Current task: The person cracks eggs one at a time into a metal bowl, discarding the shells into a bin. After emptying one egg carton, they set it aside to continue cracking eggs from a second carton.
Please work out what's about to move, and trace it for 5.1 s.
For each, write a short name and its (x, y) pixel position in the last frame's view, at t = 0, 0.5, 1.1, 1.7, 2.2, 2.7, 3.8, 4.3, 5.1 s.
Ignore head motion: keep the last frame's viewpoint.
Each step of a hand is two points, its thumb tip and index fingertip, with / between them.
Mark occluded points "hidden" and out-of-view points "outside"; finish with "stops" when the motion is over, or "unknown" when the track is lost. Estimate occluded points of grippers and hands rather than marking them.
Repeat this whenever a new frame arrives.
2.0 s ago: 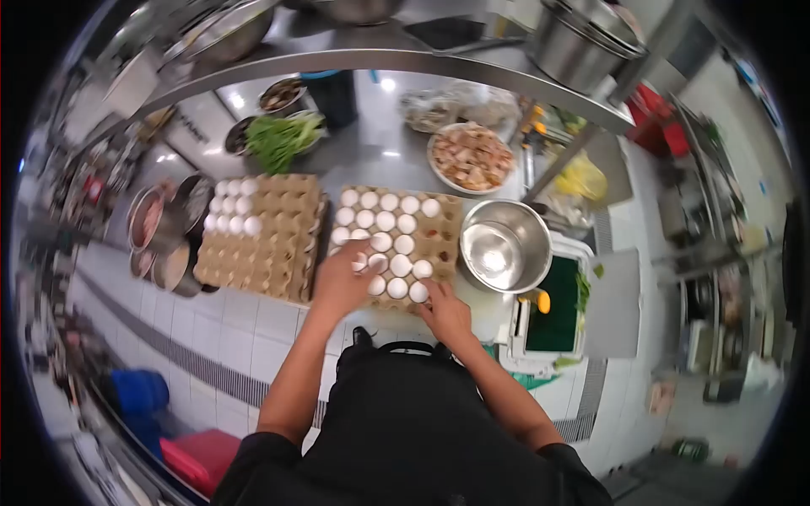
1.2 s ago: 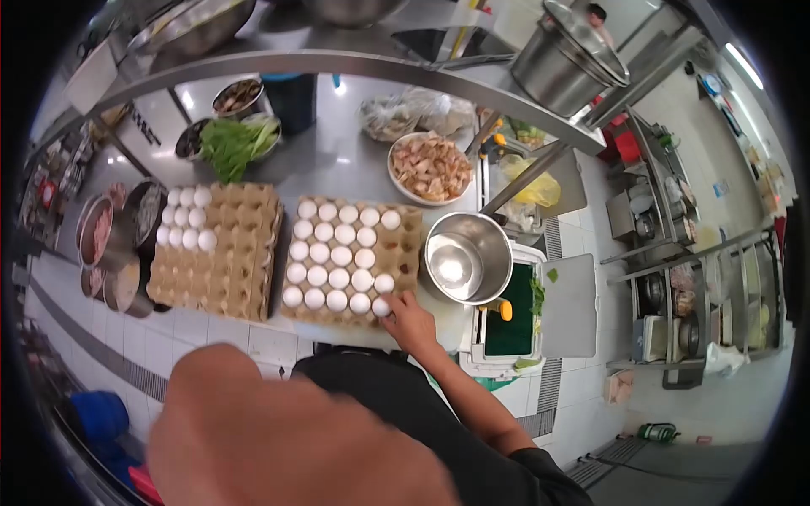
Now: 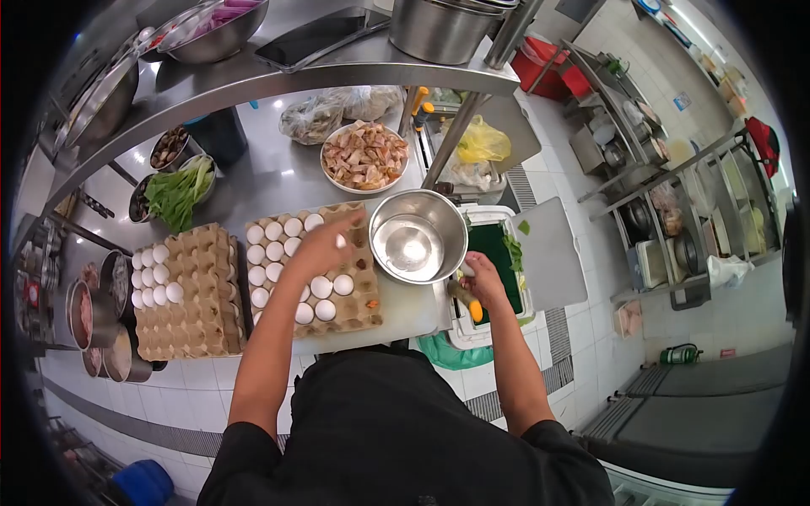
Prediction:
white egg: (467, 268) (489, 209) (466, 214) (486, 202) (452, 165) (455, 171) (497, 211) hidden hidden
white egg: (340, 240) (348, 253) hidden hidden (369, 253) (397, 198) (456, 207) (488, 171) (424, 214)
left hand: (350, 245)/(357, 211) (360, 262)/(367, 226) (255, 268)/(246, 257) (242, 258)/(232, 241) (365, 268)/(378, 243) (415, 202)/(419, 181) (475, 216)/(475, 187) (424, 173)/(424, 172) (417, 223)/(429, 206)
right hand: (467, 258)/(465, 256) (495, 196)/(489, 196) (474, 203)/(471, 200) (492, 194)/(487, 191) (460, 154)/(454, 155) (468, 160)/(461, 154) (485, 207)/(488, 195) (489, 165)/(493, 163) (426, 207)/(414, 207)

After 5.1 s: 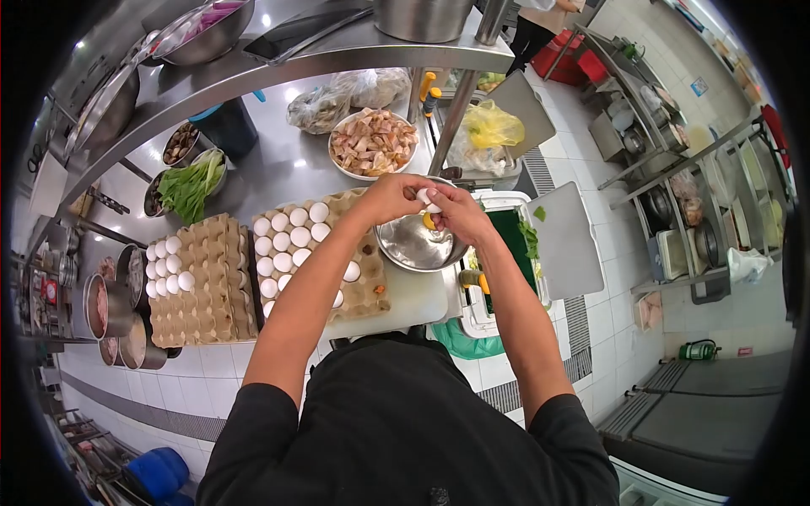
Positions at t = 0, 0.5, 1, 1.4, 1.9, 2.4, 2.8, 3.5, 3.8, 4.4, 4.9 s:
white egg: (427, 199) (500, 193) hidden hidden hidden hidden hidden hidden hidden hidden hidden
white egg: (268, 287) (268, 287) (268, 287) (268, 287) (268, 287) (314, 250) (474, 156) (432, 201) (422, 213) (520, 205) hidden
white egg: (262, 225) (262, 225) (262, 225) (262, 225) (243, 211) (242, 240) (354, 212) (409, 194) (403, 208) (435, 198) (456, 151)
left hand: (421, 208)/(433, 190) (352, 177)/(340, 147) (263, 249)/(264, 248) (253, 237)/(242, 226) (237, 207)/(243, 198) (236, 224)/(241, 220) (359, 190)/(364, 187) (426, 207)/(437, 188) (413, 217)/(423, 198) (454, 184)/(452, 167) (423, 172)/(421, 165)
right hand: (430, 191)/(418, 192) (493, 184)/(511, 174) (461, 229)/(455, 220) (417, 233)/(418, 221) (268, 297)/(270, 285) (311, 263)/(314, 237) (473, 151)/(473, 145) (439, 191)/(428, 190) (426, 202)/(416, 204) (500, 203)/(516, 185) (475, 142)/(476, 141)

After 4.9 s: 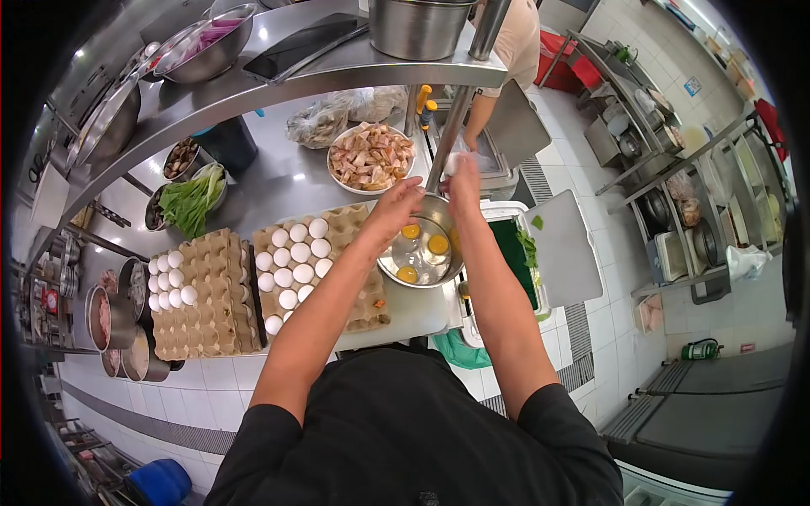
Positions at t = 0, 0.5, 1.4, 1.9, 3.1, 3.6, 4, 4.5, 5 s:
white egg: (453, 164) (429, 218) (460, 201) hidden hidden hidden hidden hidden hidden
white egg: (266, 282) (266, 282) (266, 282) (266, 282) (485, 165) (434, 208) (433, 211) hidden hidden
white egg: (263, 261) (263, 261) (263, 261) (263, 261) (374, 225) (408, 202) (407, 211) (463, 196) (445, 182)
left hand: (421, 187)/(419, 179) (421, 225)/(432, 207) (429, 198)/(438, 180) (302, 253)/(297, 246) (380, 203)/(383, 192) (427, 215)/(434, 197) (412, 220)/(426, 200) (435, 168)/(447, 173) (430, 193)/(429, 169)
right hand: (471, 155)/(472, 153) (435, 205)/(423, 211) (454, 205)/(459, 192) (415, 224)/(416, 213) (478, 158)/(482, 156) (441, 199)/(428, 196) (426, 217)/(425, 203) (456, 197)/(464, 177) (456, 169)/(448, 166)

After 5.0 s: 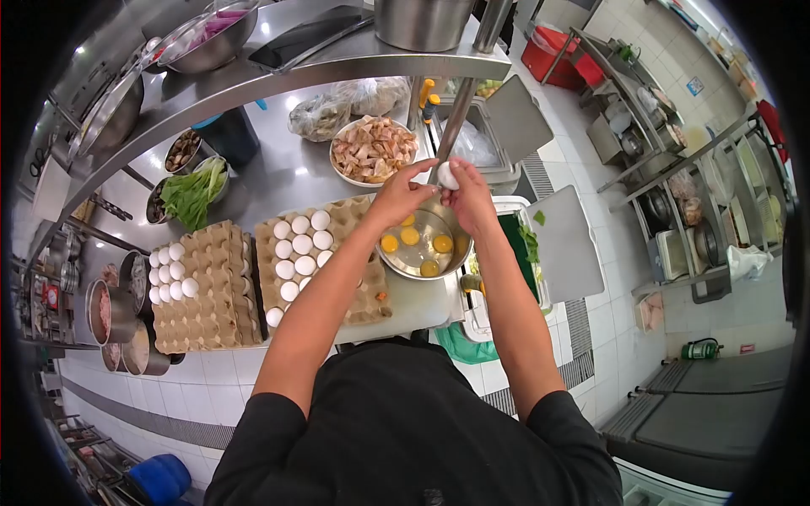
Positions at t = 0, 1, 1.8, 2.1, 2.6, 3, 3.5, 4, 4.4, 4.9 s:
white egg: (448, 175) (500, 192) hidden hidden hidden hidden hidden hidden hidden hidden
white egg: hidden hidden (287, 314) (316, 263) (463, 150) (438, 198) (428, 204) (511, 223) hidden hidden
white egg: (275, 316) (275, 316) (267, 318) (247, 298) (383, 206) (414, 192) (409, 205) (458, 200) (460, 153) (435, 205)
left hand: (433, 185)/(432, 162) (422, 202)/(429, 164) (275, 326)/(265, 311) (235, 292)/(243, 283) (401, 199)/(403, 188) (433, 207)/(442, 188) (415, 213)/(428, 193) (442, 169)/(457, 177) (426, 174)/(425, 165) (426, 213)/(437, 196)
right hand: (459, 161)/(451, 159) (492, 186)/(494, 182) (295, 322)/(290, 306) (320, 275)/(318, 249) (468, 145)/(467, 143) (445, 189)/(431, 188) (429, 207)/(424, 197) (457, 214)/(468, 184) (467, 148)/(472, 145) (438, 198)/(427, 192)

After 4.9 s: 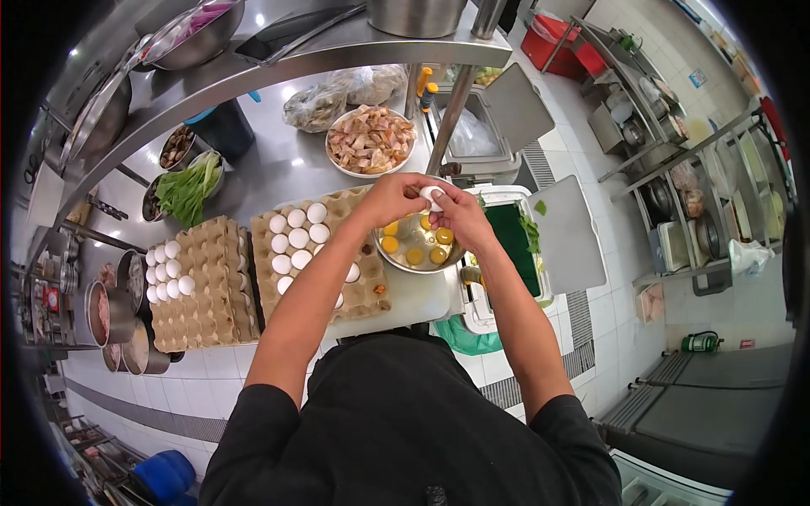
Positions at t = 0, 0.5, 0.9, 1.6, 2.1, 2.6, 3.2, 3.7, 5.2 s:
white egg: (433, 196) (475, 190) hidden hidden hidden hidden hidden hidden hidden
white egg: (352, 272) (352, 272) (348, 272) (489, 150) (435, 182) (429, 198) hidden hidden hidden
white egg: (335, 298) (335, 298) (335, 298) (335, 223) (411, 180) (407, 202) (485, 151) (437, 176) hidden
white egg: (312, 303) (312, 303) (312, 303) (312, 303) hidden hidden hidden hidden (281, 282)
left hand: (425, 204)/(436, 187) (387, 191)/(395, 158) (330, 310)/(331, 290) (335, 206)/(339, 200) (428, 188)/(434, 162) (415, 213)/(429, 189) (432, 151)/(437, 151) (434, 188)/(440, 165) (281, 283)/(274, 270)
right hand: (436, 189)/(425, 183) (472, 192)/(480, 175) (355, 286)/(343, 265) (480, 141)/(485, 139) (444, 173)/(433, 168) (425, 203)/(423, 194) (480, 144)/(484, 139) (445, 162)/(435, 162) (326, 284)/(319, 268)

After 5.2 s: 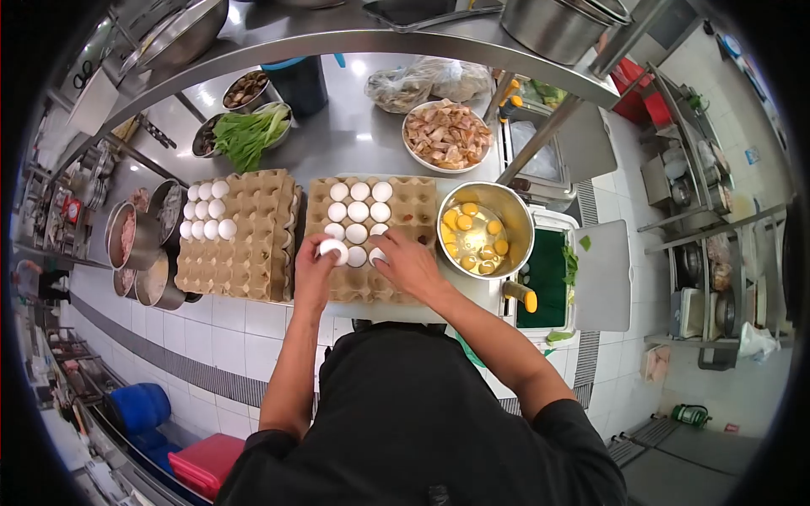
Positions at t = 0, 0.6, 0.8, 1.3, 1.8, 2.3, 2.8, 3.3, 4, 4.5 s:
white egg: (377, 257) (509, 188) (565, 175) (514, 200) (512, 206) hidden hidden hidden hidden hidden
white egg: (333, 250) (379, 215) (446, 205) (495, 194) (491, 204) (537, 196) (531, 182) (503, 205) hidden hidden
white egg: (357, 257) (357, 257) (357, 257) (357, 257) (357, 257) (357, 257) (357, 257) (357, 257) (357, 257) (428, 207)
white egg: (335, 255) (335, 255) (335, 255) (335, 255) (335, 255) (335, 255) (335, 255) (335, 255) (335, 255) (311, 233)
left hand: (335, 251)/(330, 237) (377, 192)/(382, 183) (453, 180)/(457, 173) (507, 208)/(517, 187) (493, 212)/(513, 192) (528, 171)/(527, 177) (505, 191)/(509, 166) (491, 211)/(506, 192) (335, 250)/(324, 245) (310, 227)/(310, 216)
right hand: (380, 265)/(378, 247) (500, 189)/(512, 177) (561, 167)/(566, 170) (521, 192)/(510, 186) (507, 212)/(505, 203) (526, 202)/(537, 183) (539, 174)/(532, 169) (503, 205)/(499, 197) (373, 269)/(372, 246) (419, 219)/(428, 196)

